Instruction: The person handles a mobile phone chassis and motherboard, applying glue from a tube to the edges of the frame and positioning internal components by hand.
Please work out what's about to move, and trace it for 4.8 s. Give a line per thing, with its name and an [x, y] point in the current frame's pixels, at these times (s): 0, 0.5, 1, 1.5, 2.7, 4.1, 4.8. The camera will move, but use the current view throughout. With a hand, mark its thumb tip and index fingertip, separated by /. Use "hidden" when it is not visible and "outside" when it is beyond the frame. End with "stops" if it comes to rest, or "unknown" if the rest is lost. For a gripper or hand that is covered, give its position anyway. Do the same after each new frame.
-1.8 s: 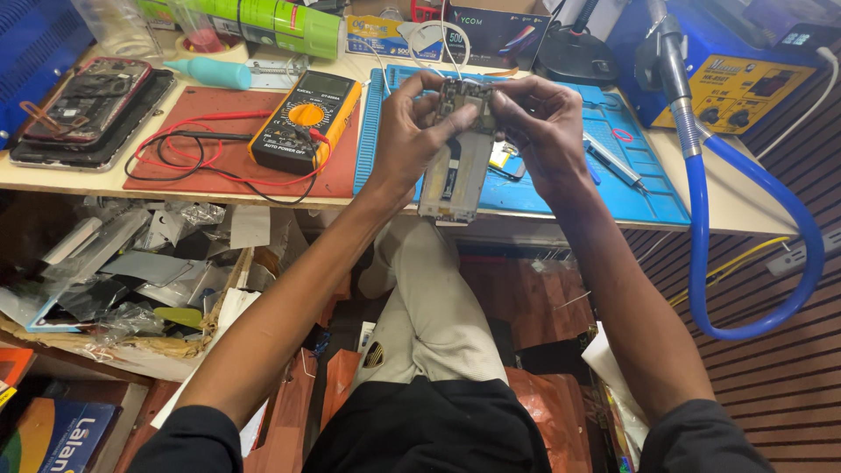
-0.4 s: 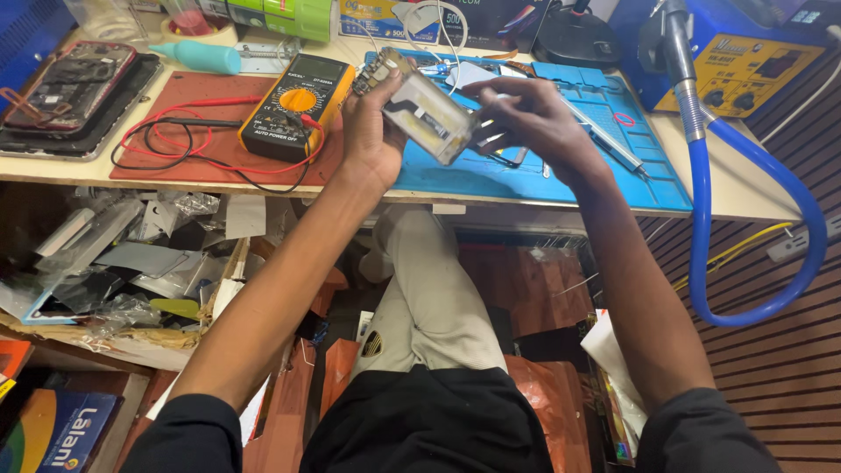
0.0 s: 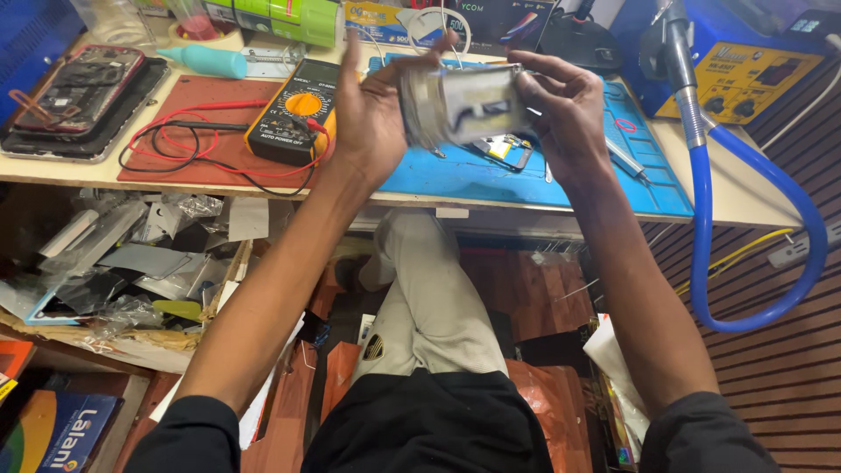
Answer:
opened phone chassis with motherboard: [465, 104] [437, 151] [427, 156] [428, 161] [424, 158] [427, 168] [429, 172]
blue and white B-7000 glue tube: hidden hidden hidden [518, 141] [554, 97] [515, 105] [517, 101]
left hand: [348, 33]/[432, 54] [452, 115]/[465, 90] [404, 72]/[460, 100] [406, 71]/[467, 101] [439, 95]/[449, 104] [448, 104]/[452, 106] [453, 114]/[458, 116]
right hand: [518, 78]/[510, 53] [512, 99]/[503, 85] [503, 132]/[488, 129] [507, 118]/[503, 112] [538, 115]/[542, 76] [502, 120]/[505, 82] [504, 120]/[513, 80]

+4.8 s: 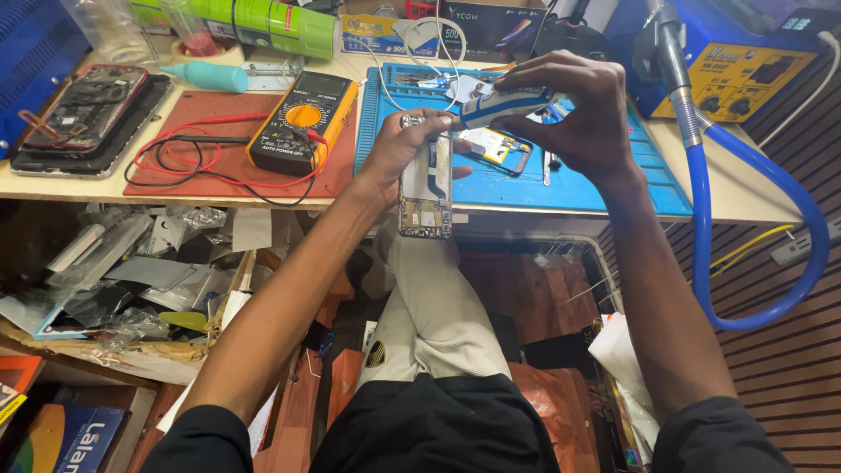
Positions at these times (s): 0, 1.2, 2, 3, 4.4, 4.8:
blue and white B-7000 glue tube: [510, 105] [516, 88] [518, 86] [513, 88] [498, 113] [503, 114]
right hand: [497, 124]/[505, 84] [502, 85]/[522, 41] [516, 77]/[530, 44] [511, 85]/[533, 32] [482, 140]/[492, 94] [489, 127]/[509, 97]

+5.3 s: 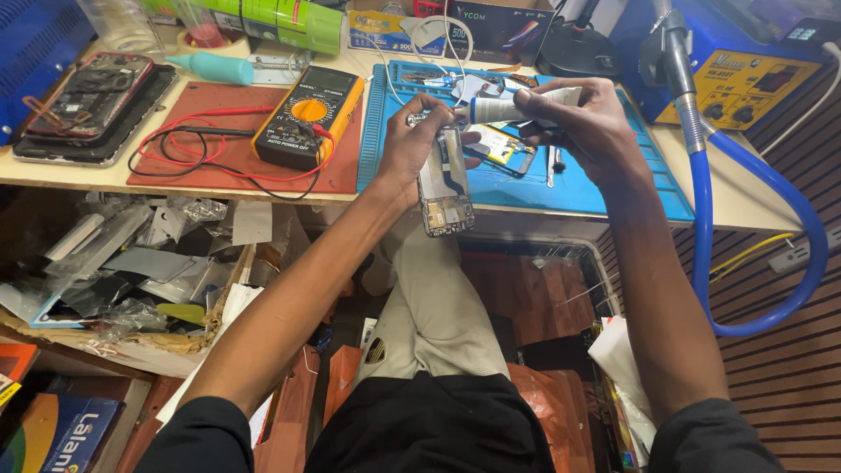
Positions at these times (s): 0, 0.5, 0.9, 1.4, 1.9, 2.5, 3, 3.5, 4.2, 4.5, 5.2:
blue and white B-7000 glue tube: [522, 105] [526, 101] [528, 101] [531, 100] [536, 99] [544, 96] [544, 96] [536, 99] stops
left hand: [450, 112]/[448, 115] [452, 110]/[449, 115] [451, 109]/[449, 113] [451, 109]/[449, 114] [450, 110]/[448, 115] [452, 113]/[453, 112] [459, 106]/[458, 113] [467, 115]/[467, 113] stops
right hand: [523, 98]/[523, 100] [529, 92]/[527, 100] [532, 89]/[530, 98] [537, 90]/[534, 96] [540, 87]/[538, 96] [552, 83]/[547, 94] [551, 83]/[548, 93] [545, 87]/[542, 96] [541, 82]/[531, 95] [536, 83]/[535, 99] [541, 81]/[543, 97]

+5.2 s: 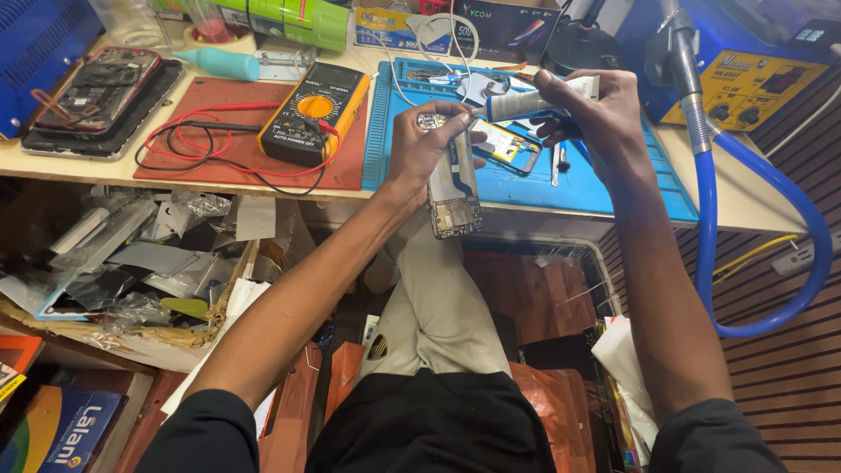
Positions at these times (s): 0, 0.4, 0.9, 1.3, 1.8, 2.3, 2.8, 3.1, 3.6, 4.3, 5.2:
blue and white B-7000 glue tube: [539, 100] [546, 97] [519, 97] [514, 91] [514, 91] [527, 85] [540, 69] [518, 85] [488, 106] [483, 106] [511, 90]
left hand: [467, 116]/[471, 117] [465, 115]/[468, 115] [405, 76]/[462, 98] [386, 77]/[463, 98] [372, 80]/[459, 95] [377, 78]/[460, 80] [379, 74]/[467, 79] [367, 82]/[448, 77] [372, 79]/[455, 76] stops
right hand: [545, 80]/[548, 96] [556, 76]/[555, 95] [533, 102]/[526, 76] [539, 101]/[534, 75] [532, 93]/[527, 85] [537, 84]/[543, 68] [567, 66]/[554, 53] [540, 81]/[521, 62] [505, 100]/[489, 78] [501, 103]/[480, 77] [531, 79]/[522, 56]

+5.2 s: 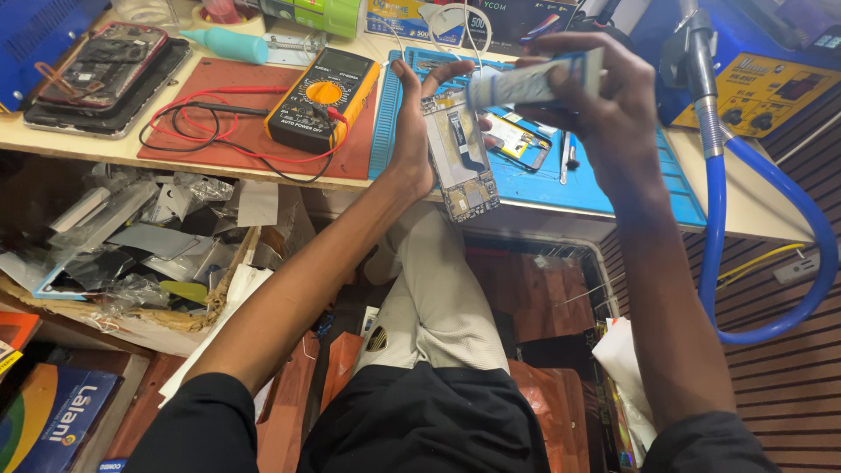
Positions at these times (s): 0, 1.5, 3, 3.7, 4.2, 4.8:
opened phone chassis with motherboard: [460, 154] [461, 156] [486, 148] stops
blue and white B-7000 glue tube: [532, 83] [526, 88] [553, 122] hidden hidden hidden
left hand: [393, 65]/[470, 70] [481, 96]/[484, 76] [500, 133]/[498, 81] [503, 137]/[500, 80] [506, 139]/[496, 69] [508, 137]/[488, 82]
right hand: [553, 72]/[545, 48] [521, 103]/[526, 74] [553, 90]/[553, 86] [526, 92]/[529, 52] [523, 99]/[520, 78] [519, 94]/[518, 81]

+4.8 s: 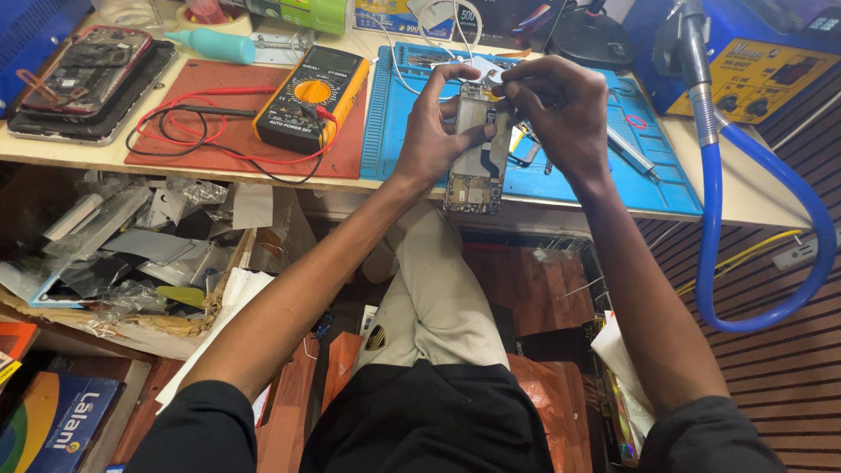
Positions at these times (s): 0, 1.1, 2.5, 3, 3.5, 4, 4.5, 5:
opened phone chassis with motherboard: [478, 148] [484, 153] [471, 160] [468, 162] [471, 162] [476, 161] [470, 155] [448, 123]
left hand: [499, 131]/[477, 76] [504, 134]/[484, 87] [473, 100]/[476, 94] [467, 96]/[473, 97] [469, 117]/[480, 88] [473, 109]/[477, 81] [467, 97]/[454, 74] [426, 73]/[427, 81]
right hand: [508, 87]/[506, 74] [484, 101]/[486, 83] [496, 96]/[490, 83] [492, 99]/[489, 83] [491, 99]/[491, 84] [496, 97]/[493, 82] [513, 83]/[496, 83] [557, 89]/[544, 67]

